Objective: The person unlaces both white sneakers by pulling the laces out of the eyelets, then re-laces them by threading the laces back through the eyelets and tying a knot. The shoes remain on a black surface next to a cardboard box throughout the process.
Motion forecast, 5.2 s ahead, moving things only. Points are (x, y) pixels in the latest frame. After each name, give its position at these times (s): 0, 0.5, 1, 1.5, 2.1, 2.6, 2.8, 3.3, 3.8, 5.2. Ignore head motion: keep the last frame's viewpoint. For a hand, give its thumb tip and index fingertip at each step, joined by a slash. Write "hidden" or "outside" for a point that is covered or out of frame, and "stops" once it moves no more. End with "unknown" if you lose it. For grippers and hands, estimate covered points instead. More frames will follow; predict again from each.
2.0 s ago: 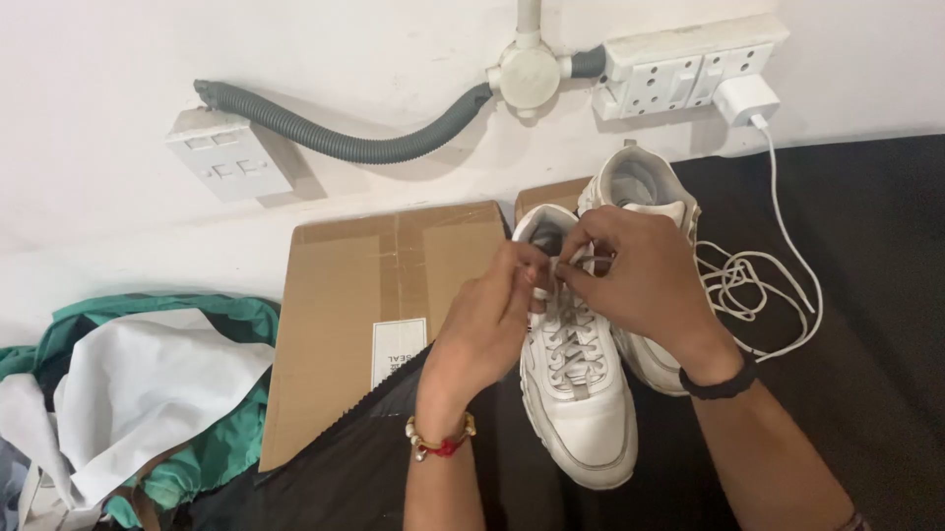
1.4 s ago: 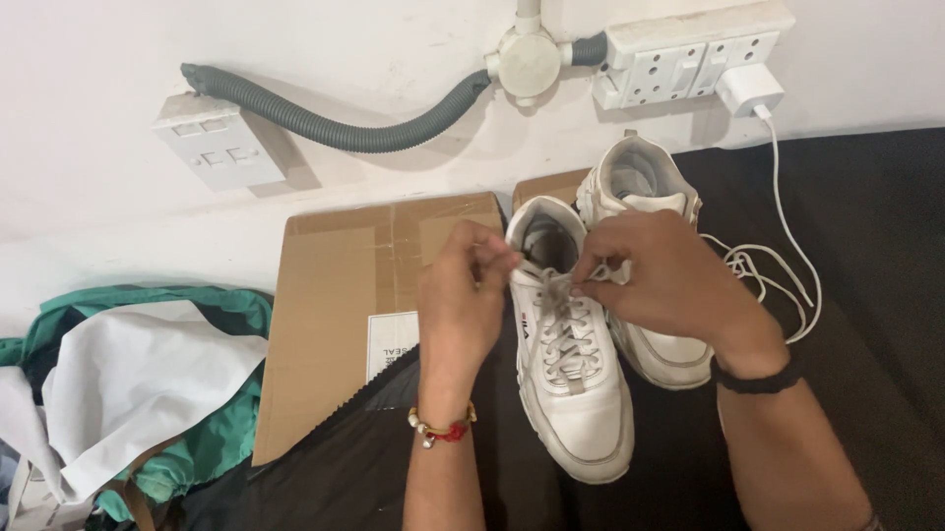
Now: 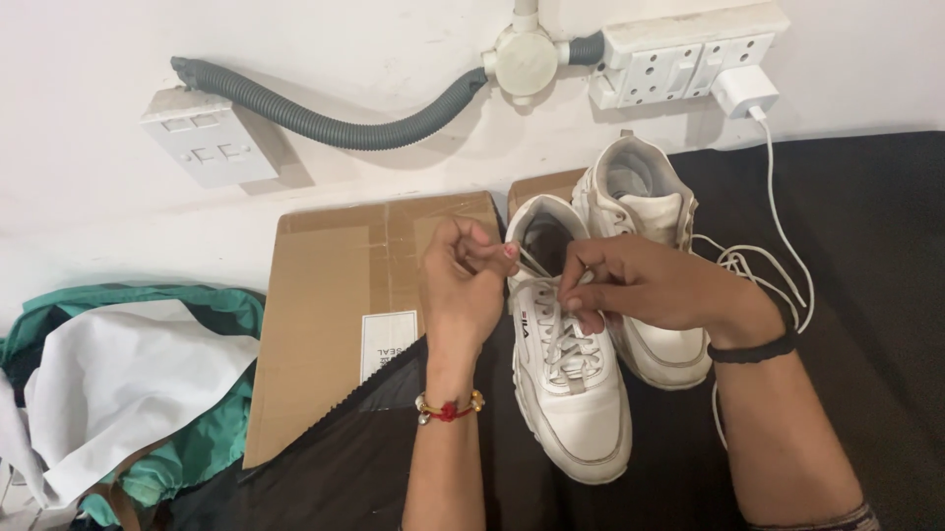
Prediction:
white shoelace: (560, 310) (560, 301) (558, 305) (569, 304) (580, 303) (583, 304) (586, 303) (582, 299) stops
left hand: (511, 245)/(490, 243) (515, 240)/(492, 227) (561, 258)/(551, 242) (567, 282)/(553, 254) (566, 292)/(571, 252) (576, 282)/(573, 255) (578, 284)/(571, 259) (583, 282)/(568, 247) (569, 286)/(554, 261) (577, 304)/(553, 256)
right hand: (571, 301)/(569, 304) (570, 272)/(582, 259) (558, 287)/(546, 277) (571, 263)/(553, 257) (596, 278)/(578, 260) (595, 281)/(578, 265) (600, 279)/(582, 263) (594, 280)/(579, 266) (597, 275)/(582, 260) (602, 264)/(589, 247)

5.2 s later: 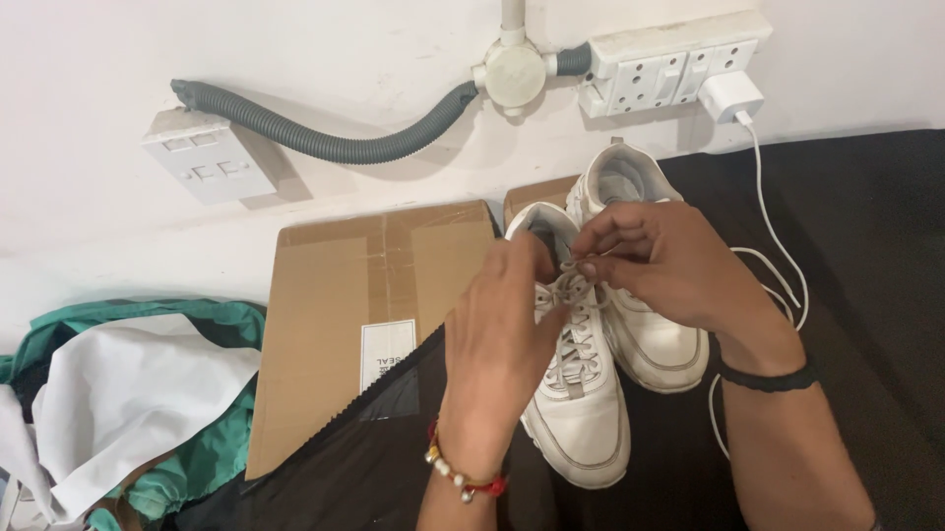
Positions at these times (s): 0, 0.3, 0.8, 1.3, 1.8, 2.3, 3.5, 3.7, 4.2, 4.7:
white shoelace: (574, 301) (568, 295) (570, 292) (572, 291) (562, 303) (557, 316) (553, 312) stops
left hand: (565, 310)/(540, 264) (618, 355)/(598, 294) (607, 333)/(593, 280) (603, 342)/(604, 343) (532, 281)/(530, 263) (531, 286)/(542, 270) (527, 286)/(541, 265) (523, 289)/(541, 266) (528, 276)/(530, 255) (523, 255)/(524, 243)
right hand: (590, 271)/(576, 254) (583, 269)/(575, 254) (580, 268)/(574, 253) (583, 264)/(577, 250) (572, 272)/(559, 257) (551, 296)/(531, 247) (559, 283)/(542, 278) (557, 285)/(533, 282) (538, 281)/(537, 260) (539, 270)/(536, 259)

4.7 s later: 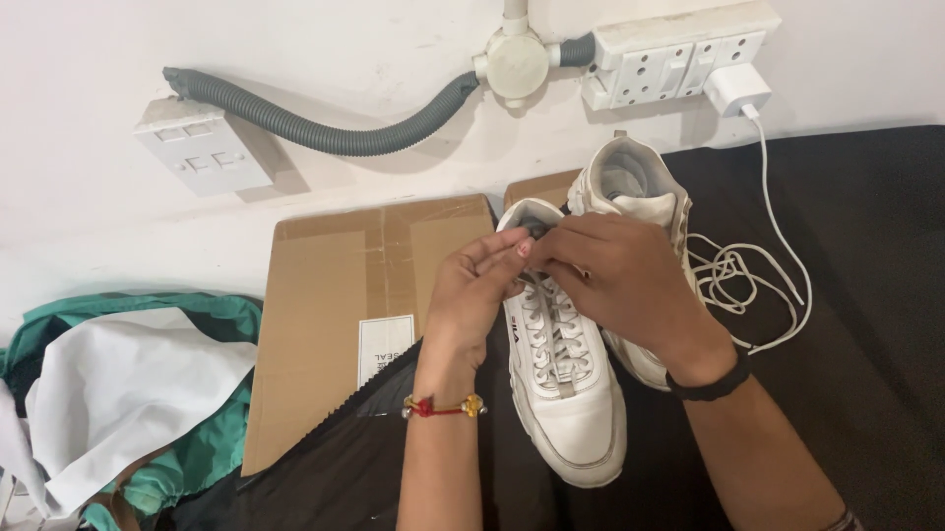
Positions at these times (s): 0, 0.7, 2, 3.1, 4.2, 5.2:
white Fila sneaker: (563, 353) (563, 353) (563, 353) (580, 318) (525, 321) (521, 319)
white shoelace: (549, 307) (561, 305) (559, 305) (509, 296) stops
left hand: (525, 249)/(526, 237) (520, 239)/(498, 228) (553, 320)/(541, 282) (604, 347)/(565, 267) (590, 374)/(605, 321) (691, 362)/(660, 306)
right hand: (542, 264)/(539, 252) (588, 313)/(583, 290) (594, 303)/(594, 285) (719, 246)/(717, 231) (734, 263)/(729, 247) (722, 271)/(727, 247)

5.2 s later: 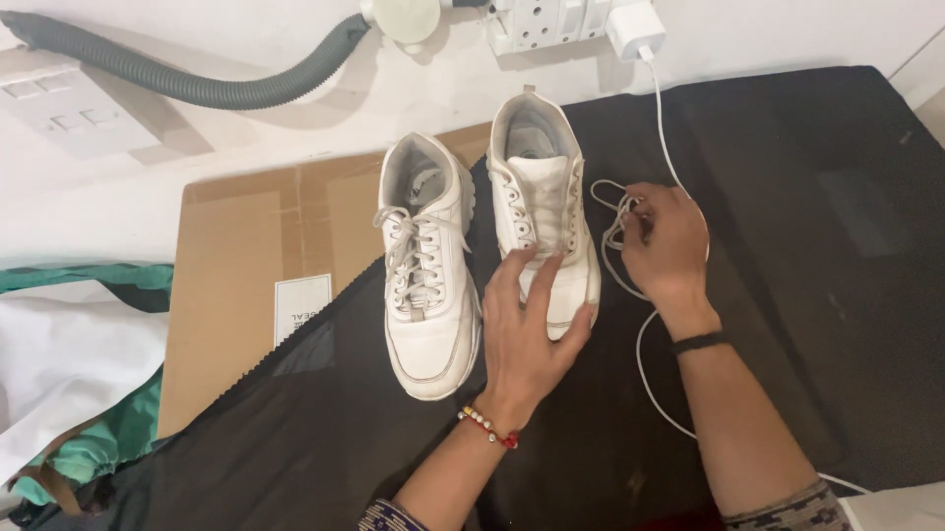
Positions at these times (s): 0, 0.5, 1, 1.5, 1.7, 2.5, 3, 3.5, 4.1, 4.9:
white shoelace: (619, 221) (628, 209) (625, 217) (623, 213) (627, 212) (619, 213) (615, 214) (603, 216) (567, 266) (544, 263)
left hand: (586, 308)/(554, 254) (587, 307)/(553, 258) (585, 306)/(545, 262) (585, 307)/(546, 261) (561, 297)/(537, 258) (535, 283)/(519, 262) (535, 286)/(528, 277) (510, 299)/(504, 290) (434, 245)/(416, 217) (301, 185)/(293, 198)
right hand: (629, 216)/(632, 191) (644, 200)/(642, 171) (582, 260)/(575, 245) (570, 272)/(562, 258) (566, 273)/(557, 258) (569, 272)/(556, 264) (566, 270)/(554, 235) (573, 256)/(564, 219) (592, 225)/(575, 208) (644, 190)/(629, 192)

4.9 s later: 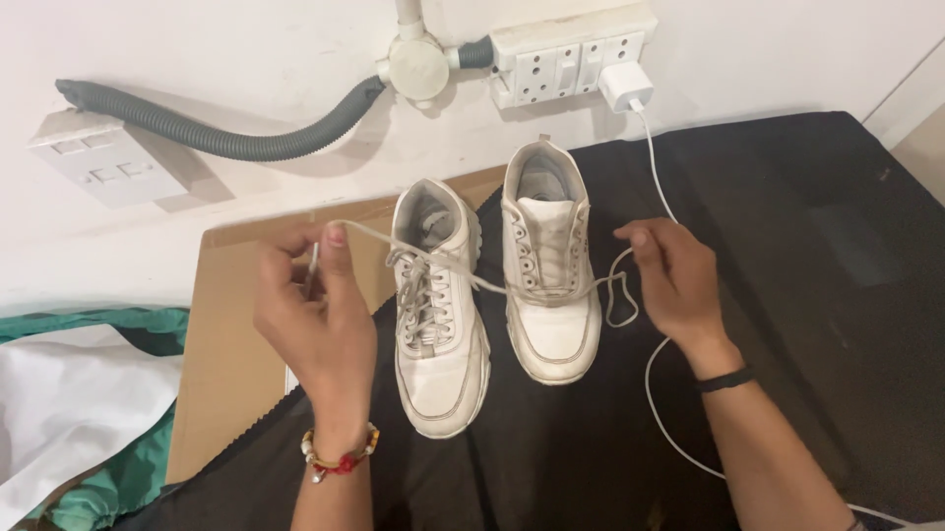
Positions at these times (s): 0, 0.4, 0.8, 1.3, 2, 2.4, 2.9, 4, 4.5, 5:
left hand: (335, 231)/(326, 242) (445, 257)/(439, 233) (516, 281)/(511, 272) (445, 250)/(439, 239) (472, 269)/(473, 258) (532, 308)/(521, 301) (525, 295)/(522, 283) (563, 315)/(545, 259) (542, 311)/(531, 273) (528, 310)/(526, 282)
right hand: (636, 229)/(623, 230) (639, 233)/(630, 247) (685, 240)/(680, 227) (623, 262)/(635, 262) (695, 225)/(704, 212) (572, 310)/(578, 294) (617, 255)/(619, 236) (566, 273)/(565, 261) (557, 280)/(553, 267) (548, 284)/(538, 269)

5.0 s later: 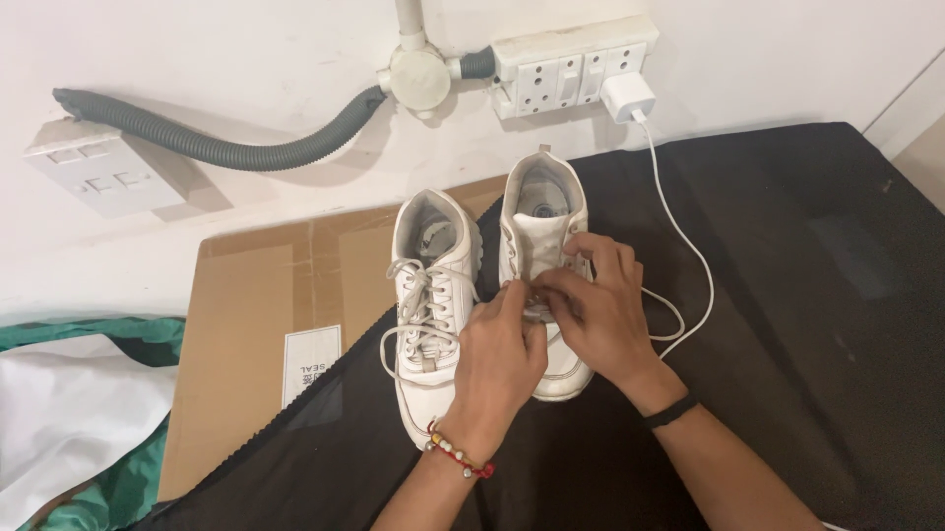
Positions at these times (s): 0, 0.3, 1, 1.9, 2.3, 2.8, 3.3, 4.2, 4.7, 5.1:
white shoelace: (542, 316) (542, 318) (546, 323) (544, 324) (549, 321) (547, 323) (539, 330) (536, 309) (530, 302) (566, 307)
left hand: (530, 322)/(528, 294) (531, 324)/(529, 294) (522, 315)/(518, 299) (516, 301)/(515, 290) (529, 304)/(524, 293) (482, 283)/(487, 286) (482, 299)/(478, 279) (427, 266)/(438, 261) (330, 281)/(334, 273) (526, 301)/(519, 283)
right hand: (550, 296)/(539, 280) (553, 302)/(542, 297) (538, 306)/(538, 300) (549, 310)/(540, 297) (555, 308)/(549, 298) (587, 286)/(570, 275) (574, 336)/(572, 302) (567, 329)/(566, 310) (592, 297)/(590, 283) (618, 277)/(617, 264)

